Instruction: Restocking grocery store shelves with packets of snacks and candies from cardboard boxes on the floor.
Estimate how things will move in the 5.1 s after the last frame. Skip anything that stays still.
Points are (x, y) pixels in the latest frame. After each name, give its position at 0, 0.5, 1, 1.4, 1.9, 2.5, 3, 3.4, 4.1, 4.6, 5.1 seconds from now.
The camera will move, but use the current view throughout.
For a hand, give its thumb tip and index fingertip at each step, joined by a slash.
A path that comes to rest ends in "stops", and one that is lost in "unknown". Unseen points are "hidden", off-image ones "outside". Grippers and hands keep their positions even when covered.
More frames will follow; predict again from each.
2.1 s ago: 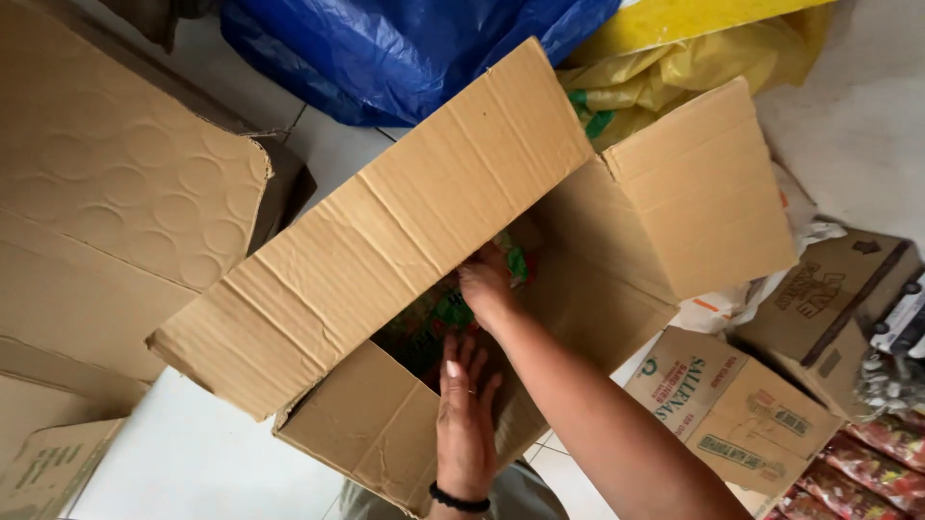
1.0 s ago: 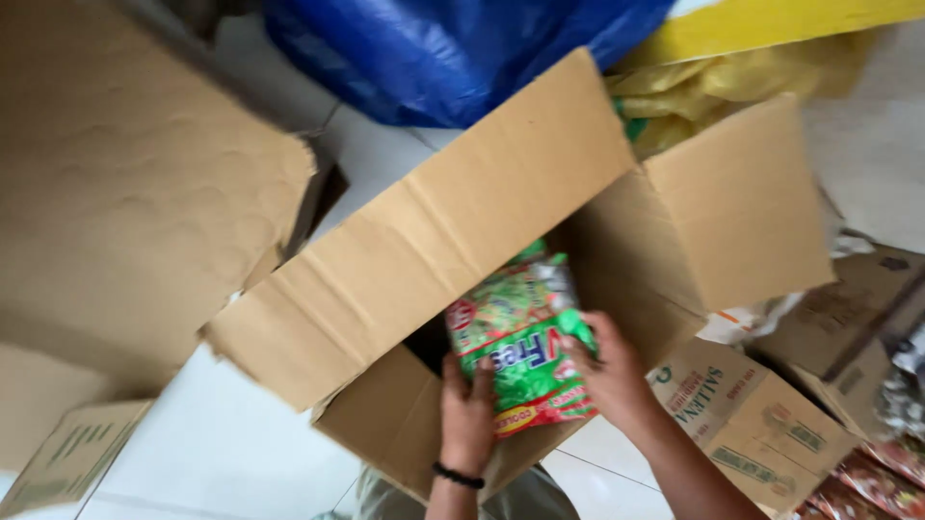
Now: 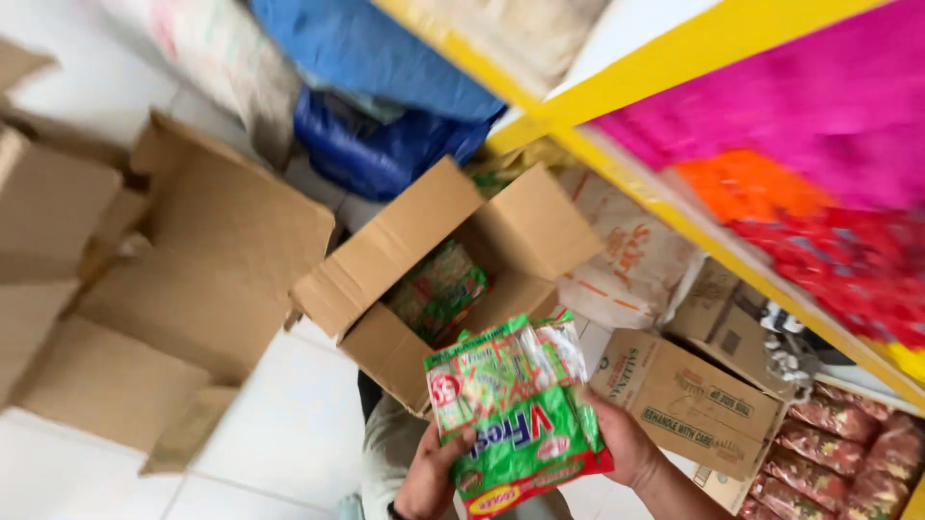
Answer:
bunch of green VFresh gum packets: (516, 413) (478, 440) (558, 457) (648, 501) (738, 488) (755, 414) hidden hidden hidden outside outside
left hand: (472, 432)/(476, 401) (371, 506)/(399, 437) outside/(539, 443) outside/(759, 518) outside outside unknown
right hand: (592, 378)/(546, 382) (617, 465)/(573, 434) outside outside outside outside unknown

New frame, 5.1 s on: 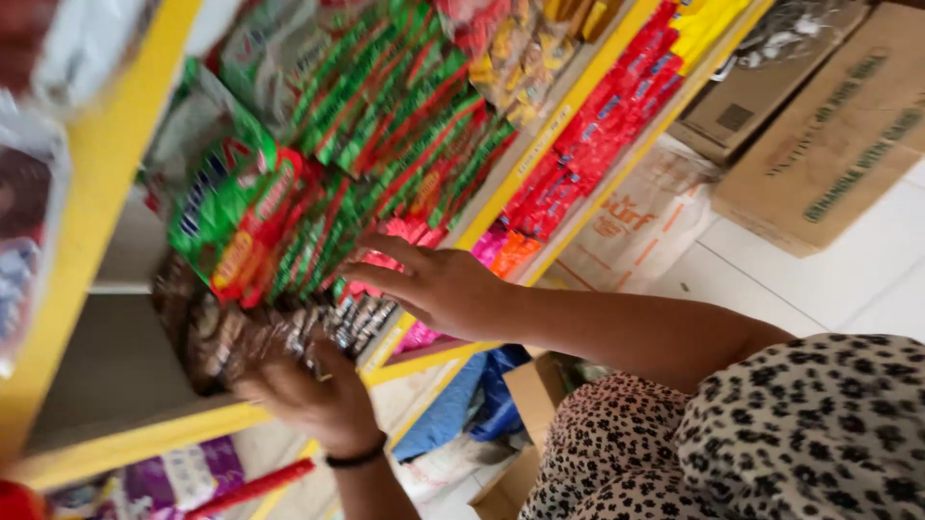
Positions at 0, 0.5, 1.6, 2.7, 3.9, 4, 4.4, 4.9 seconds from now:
second bunch of green VFresh gum packets: hidden hidden (606, 396) (621, 391) (620, 390) (620, 388) (624, 391) (588, 441)
left hand: (314, 327)/(275, 324) (573, 467)/(576, 469) (622, 409)/(623, 395) (648, 388)/(642, 385) (627, 398)/(624, 392) (625, 399)/(621, 393) (632, 404)/(623, 400) (603, 469)/(589, 452)
right hand: (400, 299)/(347, 271) (556, 430)/(571, 433) (615, 384)/(610, 382) (609, 388)/(597, 389) (623, 384)/(613, 380) (615, 371)/(602, 365) (631, 366)/(629, 355) (615, 415)/(601, 399)

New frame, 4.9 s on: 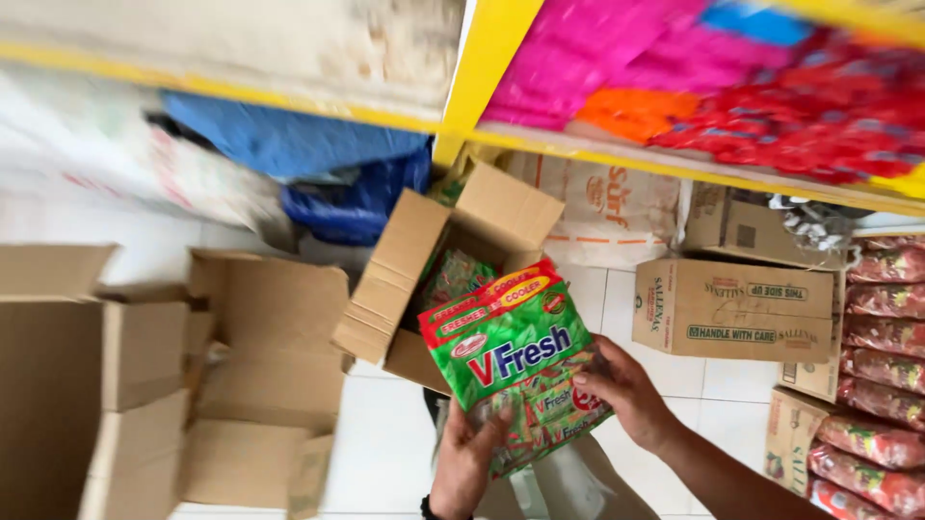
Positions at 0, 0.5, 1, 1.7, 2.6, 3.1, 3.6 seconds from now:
second bunch of green VFresh gum packets: (516, 368) (660, 495) outside outside hidden hidden hidden
left hand: (503, 411)/(489, 374) outside/(586, 461) outside unknown
right hand: (580, 381)/(567, 348) outside/(763, 446) outside outside unknown

